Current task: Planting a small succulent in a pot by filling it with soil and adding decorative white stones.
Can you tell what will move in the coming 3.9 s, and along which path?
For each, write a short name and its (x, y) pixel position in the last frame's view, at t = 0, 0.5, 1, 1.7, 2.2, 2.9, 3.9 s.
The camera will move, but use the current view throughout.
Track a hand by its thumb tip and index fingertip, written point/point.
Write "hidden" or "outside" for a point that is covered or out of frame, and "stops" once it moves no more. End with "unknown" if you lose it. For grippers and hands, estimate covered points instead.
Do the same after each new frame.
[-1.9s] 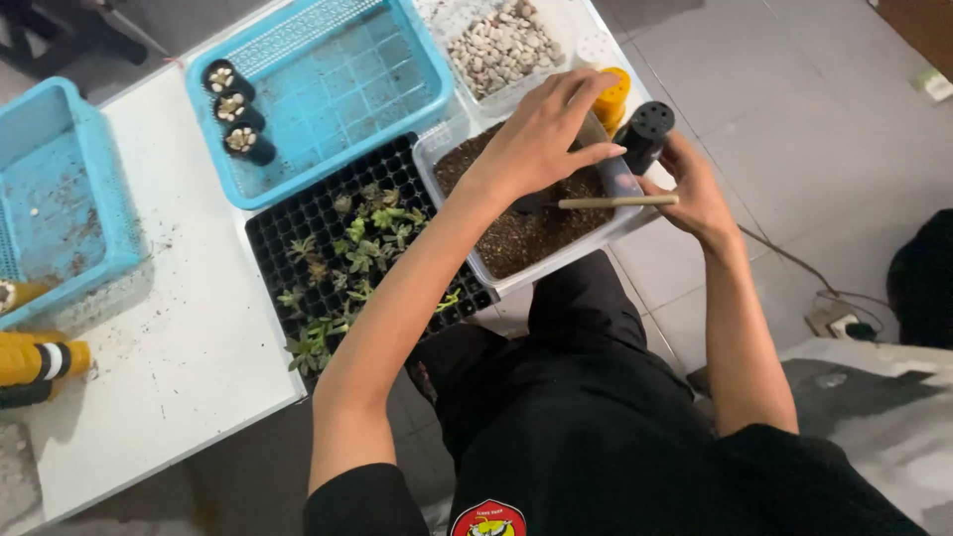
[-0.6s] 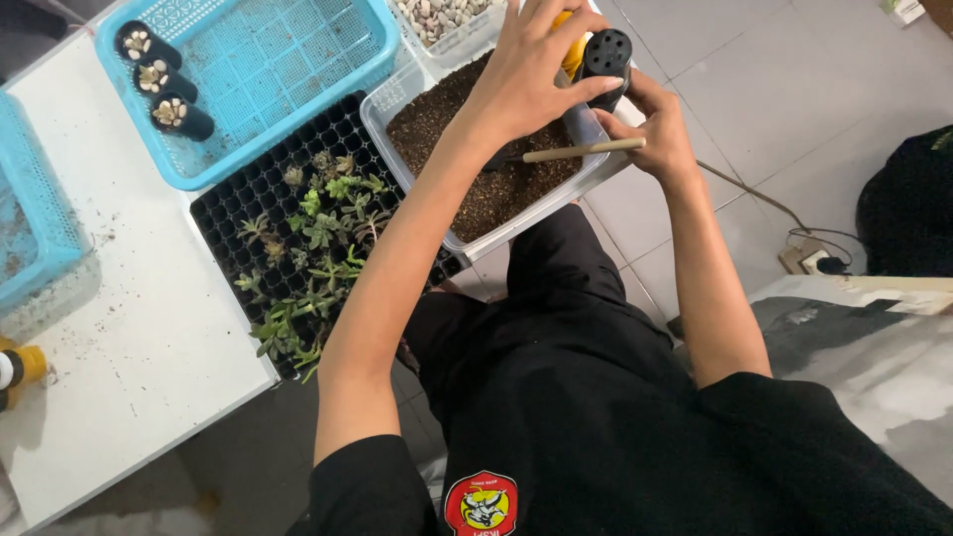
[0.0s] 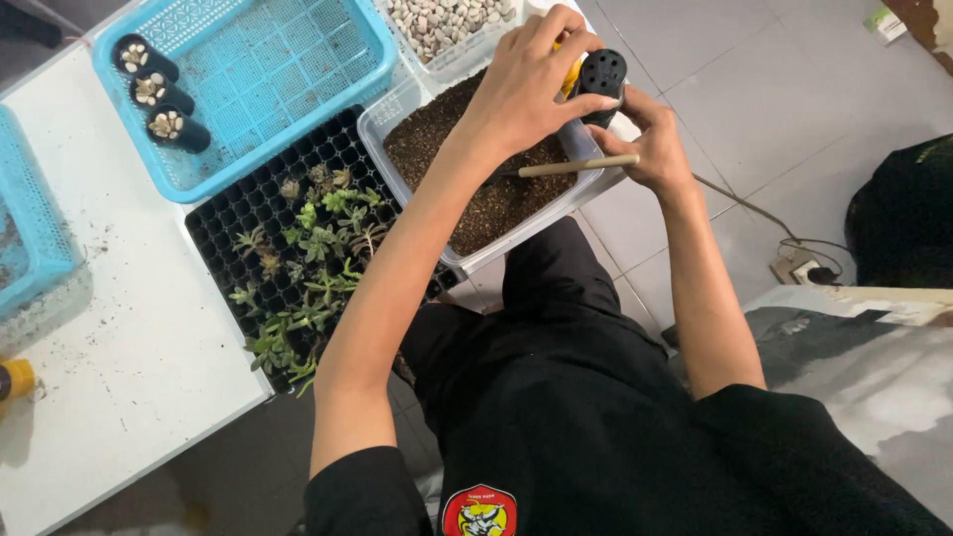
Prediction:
small black plastic pot: (600, 80) (525, 6) (303, 185) (402, 169) (373, 170) (367, 168) (397, 153)
mini shovel with wooden handle: (555, 168) (555, 168) (555, 168) (520, 148) (500, 147) (491, 152) (539, 125)
left hand: (614, 94)/(593, 46) (524, 55)/outside (328, 226)/(276, 190) (428, 181)/(370, 148) (405, 181)/(341, 153) (404, 180)/(340, 151) (430, 169)/(373, 138)
right hand: (584, 125)/(590, 101) (582, 126)/(587, 99) (643, 118)/(624, 102) (520, 158)/(514, 153) (485, 156)/(484, 151) (477, 158)/(471, 149) (527, 132)/(526, 115)

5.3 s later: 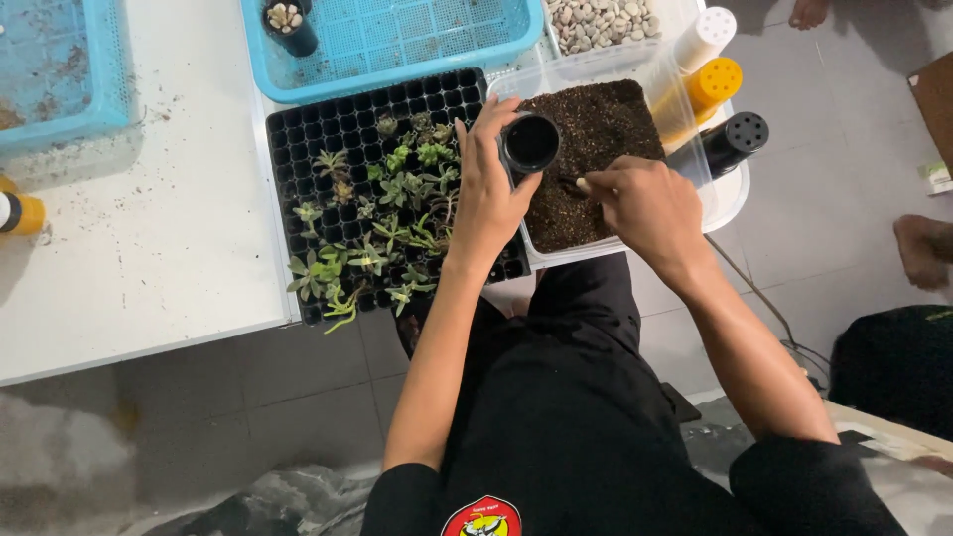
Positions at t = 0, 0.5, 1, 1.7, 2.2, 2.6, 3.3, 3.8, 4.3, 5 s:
small black plastic pot: (529, 146) (527, 139) (543, 139) (552, 141) (537, 134) (535, 132) (551, 140) (557, 144) (537, 147) (537, 134)
mini shovel with wooden handle: (599, 188) (616, 179) (699, 168) (717, 120) (599, 200) (609, 193) (664, 150) (689, 128) (636, 136) (633, 149)
left hand: (544, 164)/(519, 118) (542, 157)/(522, 108) (549, 170)/(536, 116) (570, 169)/(537, 116) (553, 161)/(521, 109) (552, 159)/(520, 108) (561, 169)/(544, 114) (566, 169)/(550, 119) (548, 173)/(532, 114) (549, 159)/(521, 112)
right hand: (585, 183)/(587, 179) (609, 177)/(605, 168) (683, 165)/(690, 152) (710, 119)/(723, 110) (592, 198)/(584, 194) (595, 193)/(596, 184) (652, 150)/(660, 134) (686, 124)/(689, 112) (639, 134)/(630, 135) (618, 149)/(624, 136)

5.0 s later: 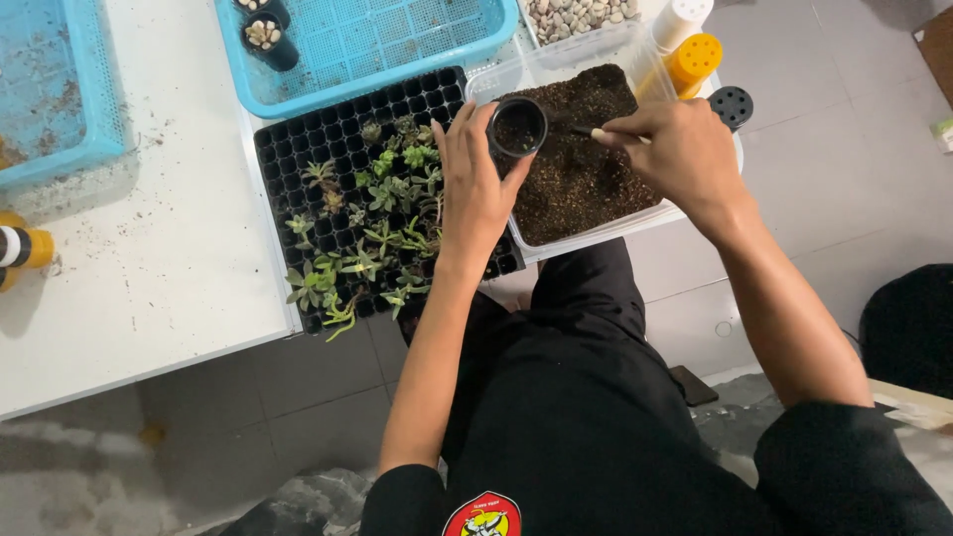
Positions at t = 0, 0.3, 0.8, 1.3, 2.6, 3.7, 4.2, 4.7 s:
small black plastic pot: (517, 131) (521, 133) (536, 140) (522, 139) (520, 133) (519, 136) (523, 135) (532, 138)
mini shovel with wooden handle: (615, 137) (652, 135) (606, 129) (683, 116) (671, 134) (605, 187) (607, 188) (674, 149)
left hand: (532, 155)/(498, 110) (534, 160)/(506, 112) (543, 165)/(526, 116) (539, 166)/(511, 116) (539, 162)/(505, 114) (540, 160)/(504, 114) (538, 161)/(509, 113) (538, 167)/(521, 115)
right hand: (600, 138)/(605, 125) (639, 138)/(649, 120) (598, 128)/(594, 118) (675, 115)/(682, 100) (669, 133)/(671, 122) (595, 185)/(593, 184) (597, 188)/(599, 180) (670, 150)/(675, 139)

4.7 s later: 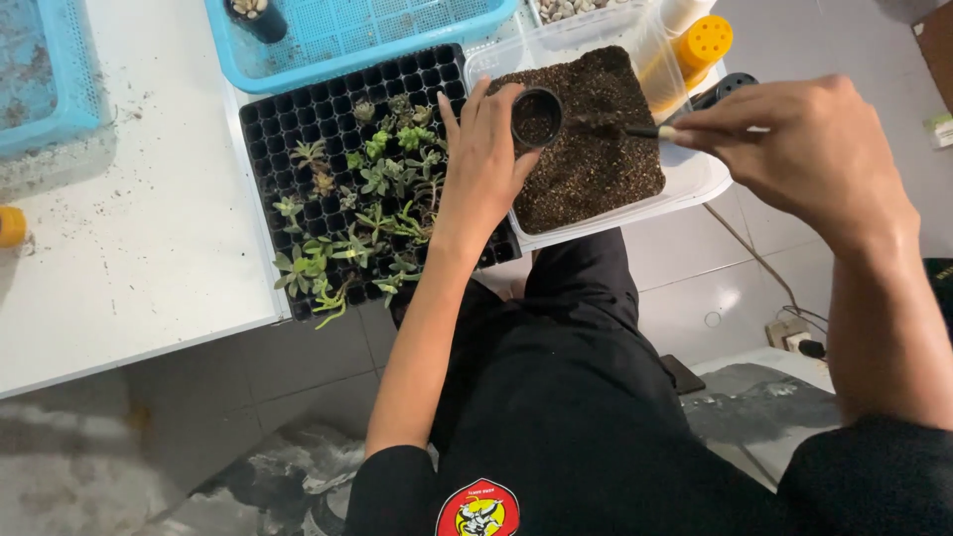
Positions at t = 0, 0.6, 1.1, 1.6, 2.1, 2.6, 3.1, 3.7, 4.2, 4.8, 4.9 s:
mini shovel with wooden handle: (682, 136) (652, 94) (651, 143) (598, 179) (674, 155) (632, 100) (699, 105) (588, 183) (645, 170) (632, 105) (634, 101)
right hand: (677, 137)/(683, 125) (665, 81)/(667, 82) (652, 131)/(664, 145) (583, 177)/(584, 168) (666, 163)/(669, 142) (631, 98)/(633, 88) (687, 95)/(701, 80) (575, 180)/(576, 173) (637, 178)/(640, 163) (626, 107)/(634, 96) (629, 97)/(639, 96)

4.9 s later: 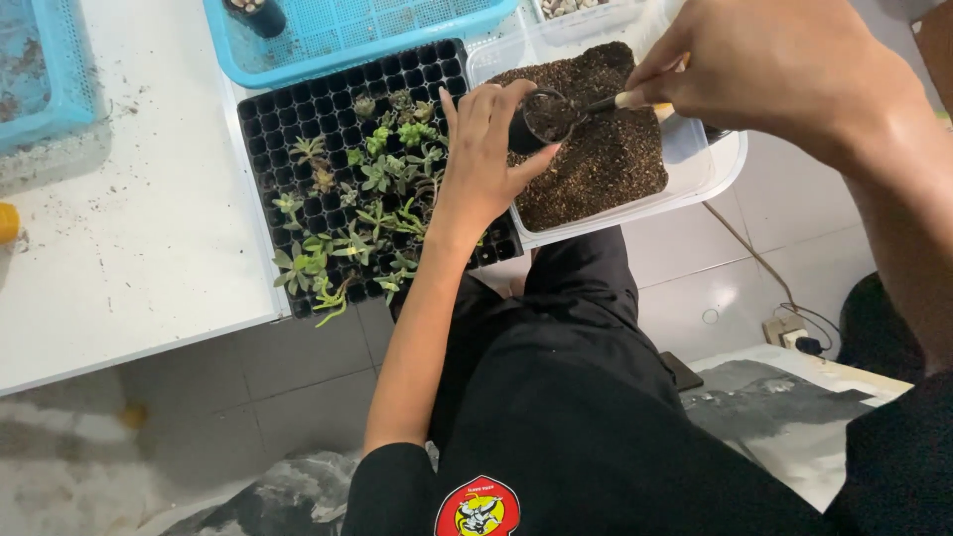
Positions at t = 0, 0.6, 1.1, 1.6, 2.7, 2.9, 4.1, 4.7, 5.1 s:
mini shovel with wooden handle: (640, 97) (706, 76) (594, 166) (669, 162) (697, 114) (689, 144) (627, 171) stops
left hand: (557, 144)/(534, 93) (551, 141)/(515, 86) (553, 142)/(512, 94) (552, 144)/(523, 89) (564, 145)/(532, 95) (553, 155)/(542, 92) (558, 153)/(538, 92) (556, 146)/(536, 120) (556, 150)/(540, 128)
right hand: (636, 93)/(646, 92) (701, 70)/(709, 53) (584, 164)/(585, 156) (661, 168)/(665, 151) (703, 110)/(705, 98) (685, 141)/(695, 130) (622, 169)/(623, 152) (661, 143)/(659, 127) (663, 149)/(655, 134)

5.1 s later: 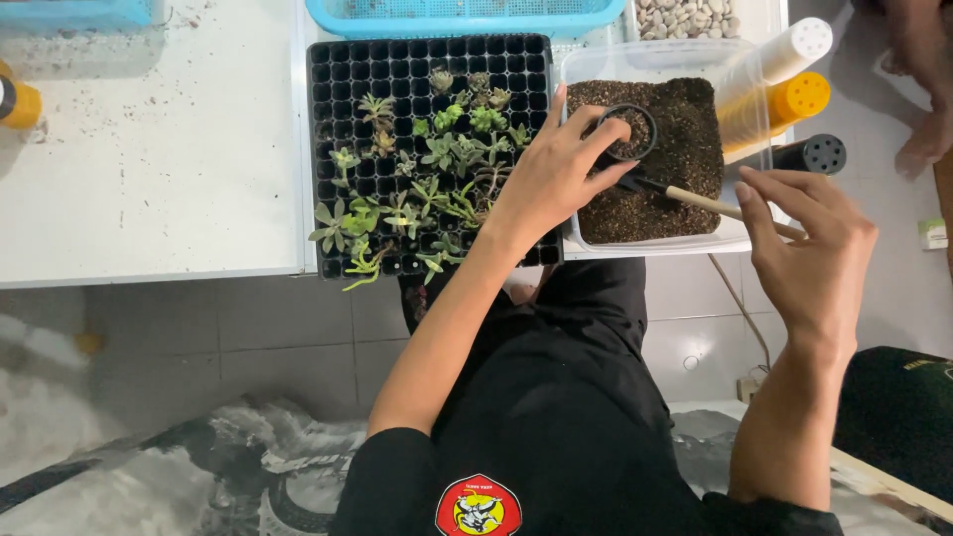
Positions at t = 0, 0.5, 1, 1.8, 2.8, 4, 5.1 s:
small grey-green rosette succulent: (441, 79) (441, 79) (441, 79) (441, 73) (691, 103) (657, 123) hidden
left hand: (630, 163)/(623, 138) (632, 162)/(628, 138) (634, 166)/(630, 128) (620, 160)/(600, 166) (635, 165)/(630, 137) (635, 165)/(623, 135) (632, 165)/(617, 114)
right hand: (745, 186)/(742, 169) (698, 134)/(698, 113) (475, 60)/(460, 53) (455, 64)/(444, 75) (718, 117)/(691, 84) (678, 132)/(660, 112) (641, 136)/(630, 116)

